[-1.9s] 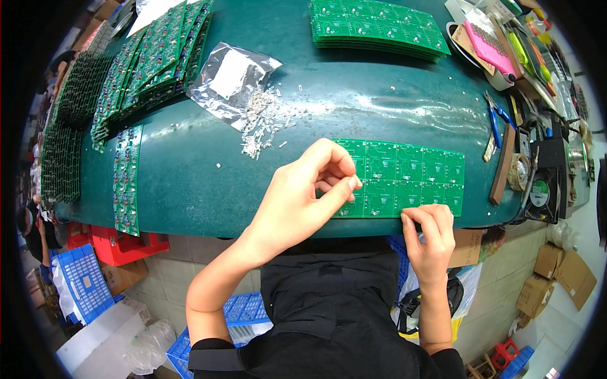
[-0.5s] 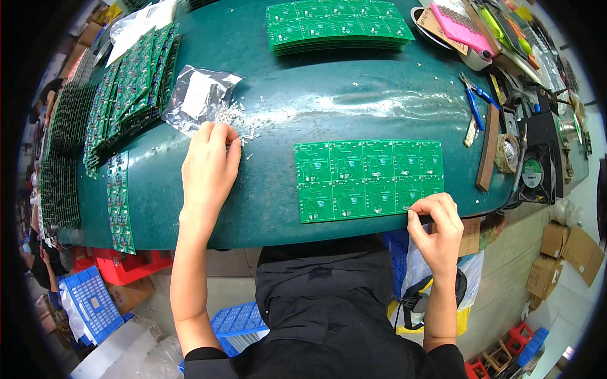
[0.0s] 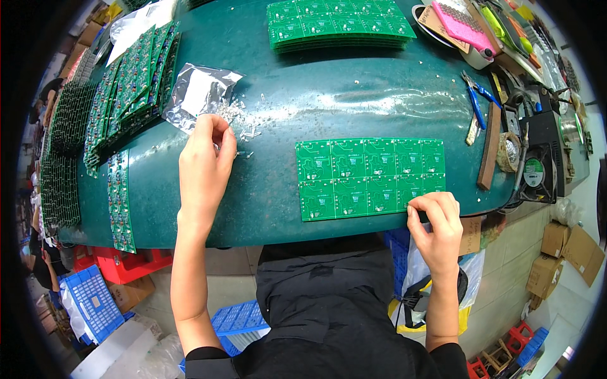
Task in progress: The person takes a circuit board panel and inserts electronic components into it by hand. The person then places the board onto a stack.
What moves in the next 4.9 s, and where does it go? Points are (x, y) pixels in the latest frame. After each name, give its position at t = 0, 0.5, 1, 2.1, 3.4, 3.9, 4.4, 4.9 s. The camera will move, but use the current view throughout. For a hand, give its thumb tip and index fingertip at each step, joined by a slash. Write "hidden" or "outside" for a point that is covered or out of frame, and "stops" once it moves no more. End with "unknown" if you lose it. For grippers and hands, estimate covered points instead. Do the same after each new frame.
green circuit board panel: (372, 177) (372, 177) (372, 177) (378, 176) (383, 175) (374, 74) (351, 21) (333, 13)
left hand: (229, 132)/(223, 129) (294, 164)/(296, 156) (394, 210)/(398, 193) (348, 213)/(360, 150) (350, 209)/(361, 145) (339, 112)/(344, 37) (329, 42)/outside (155, 152)/(134, 138)
right hand: (411, 210)/(415, 206) (410, 213)/(413, 206) (411, 213)/(415, 204) (434, 202)/(438, 202) (437, 205)/(439, 202) (445, 112)/(448, 87) (412, 42)/(414, 26) (469, 96)/(465, 77)

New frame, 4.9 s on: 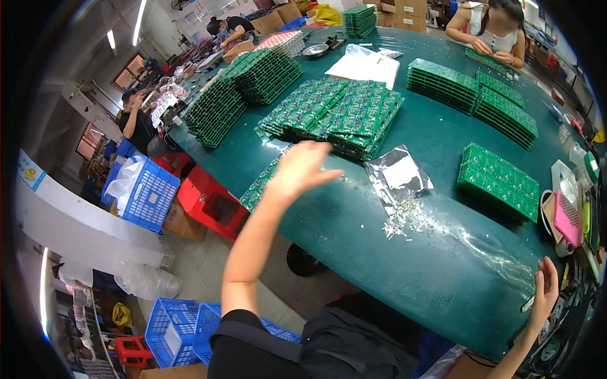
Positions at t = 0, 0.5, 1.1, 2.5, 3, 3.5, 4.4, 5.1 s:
green circuit board panel: (263, 183) (263, 183) (391, 279) (456, 309) (466, 291) stops
left hand: (340, 179)/(329, 153) (277, 232)/(275, 194) (356, 265)/(372, 251) (431, 307)/(451, 275) (437, 343)/(456, 327) (411, 306)/(421, 301) (395, 232)/(396, 229) (408, 247)/(411, 246)
right hand: (541, 274)/(546, 259) (463, 249)/(462, 239) (484, 215)/(484, 211) (487, 332)/(487, 333) (451, 262)/(454, 260) (439, 283)/(444, 280) (437, 281)/(441, 279) (436, 281)/(439, 277)

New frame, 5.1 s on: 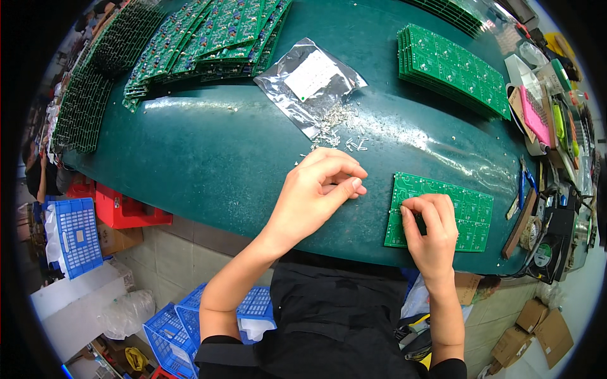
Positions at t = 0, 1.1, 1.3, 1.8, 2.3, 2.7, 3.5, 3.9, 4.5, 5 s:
left hand: (357, 180)/(361, 175) (402, 197)/(404, 189) (346, 159)/(349, 146) (337, 145)/(336, 138) (359, 169)/(364, 165) (410, 201)/(408, 194) (341, 157)/(345, 139) (338, 153)/(335, 148) (354, 157)/(350, 150) (386, 192)/(398, 184)
right hand: (405, 210)/(410, 206) (428, 218)/(433, 214) (429, 213)/(434, 211) (431, 214)/(435, 212) (427, 214)/(431, 211) (428, 214)/(432, 210) (453, 216)/(459, 215) (448, 216)/(454, 218) stops

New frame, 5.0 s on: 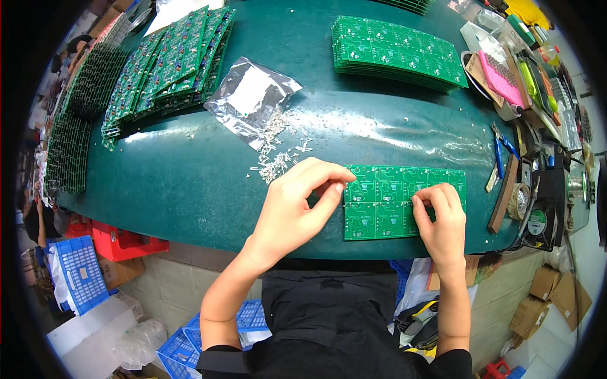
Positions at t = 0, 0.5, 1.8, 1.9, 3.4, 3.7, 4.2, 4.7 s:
left hand: (335, 187)/(347, 177) (400, 213)/(404, 187) (284, 150)/(280, 146) (284, 150)/(279, 146) (331, 156)/(332, 149) (405, 195)/(408, 184) (446, 221)/(443, 210) (432, 231)/(431, 224)
right hand: (418, 201)/(422, 199) (421, 210)/(423, 201) (440, 199)/(445, 200) (440, 199)/(445, 199) (439, 188)/(445, 182) (447, 194)/(445, 182) (449, 215)/(452, 214) (462, 210)/(466, 208)

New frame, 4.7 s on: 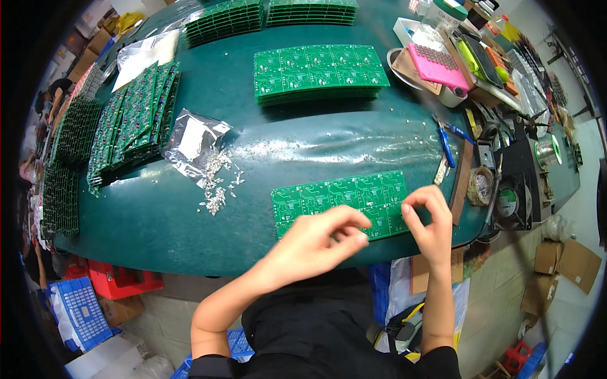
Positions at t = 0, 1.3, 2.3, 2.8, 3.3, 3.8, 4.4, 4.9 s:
left hand: (361, 236)/(363, 229) (220, 191)/(222, 184) (300, 264)/(300, 228) (223, 193)/(219, 183) (218, 189)/(213, 186) (224, 198)/(224, 192) (245, 215)/(248, 207) (265, 226)/(269, 216)
right hand: (403, 209)/(407, 207) (400, 202)/(401, 197) (305, 259)/(304, 250) (308, 249)/(310, 246) (308, 249)/(309, 247) (305, 248)/(302, 245) stops

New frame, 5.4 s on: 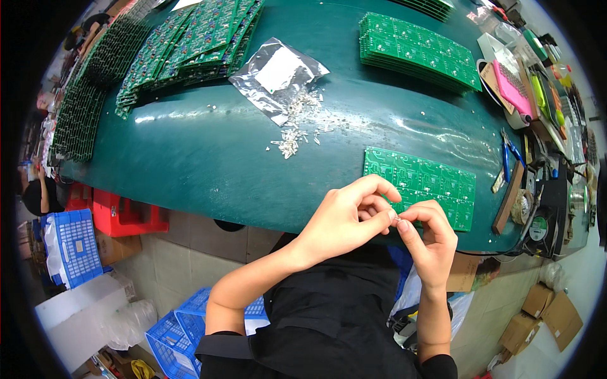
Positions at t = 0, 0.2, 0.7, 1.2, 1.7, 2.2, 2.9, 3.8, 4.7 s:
left hand: (391, 215)/(393, 198) (373, 187)/(375, 178) (306, 137)/(307, 130) (306, 134)/(304, 129) (326, 150)/(324, 144) (345, 164)/(343, 156) (407, 215)/(410, 198) (422, 237)/(419, 239) (291, 132)/(289, 126)
right hand: (397, 222)/(404, 215) (409, 223)/(418, 220) (402, 221)/(409, 222) (399, 222)/(406, 222) (399, 224)/(405, 219) (400, 221)/(404, 215) (410, 223)/(416, 213) (425, 237)/(431, 231) (421, 226)/(427, 224)

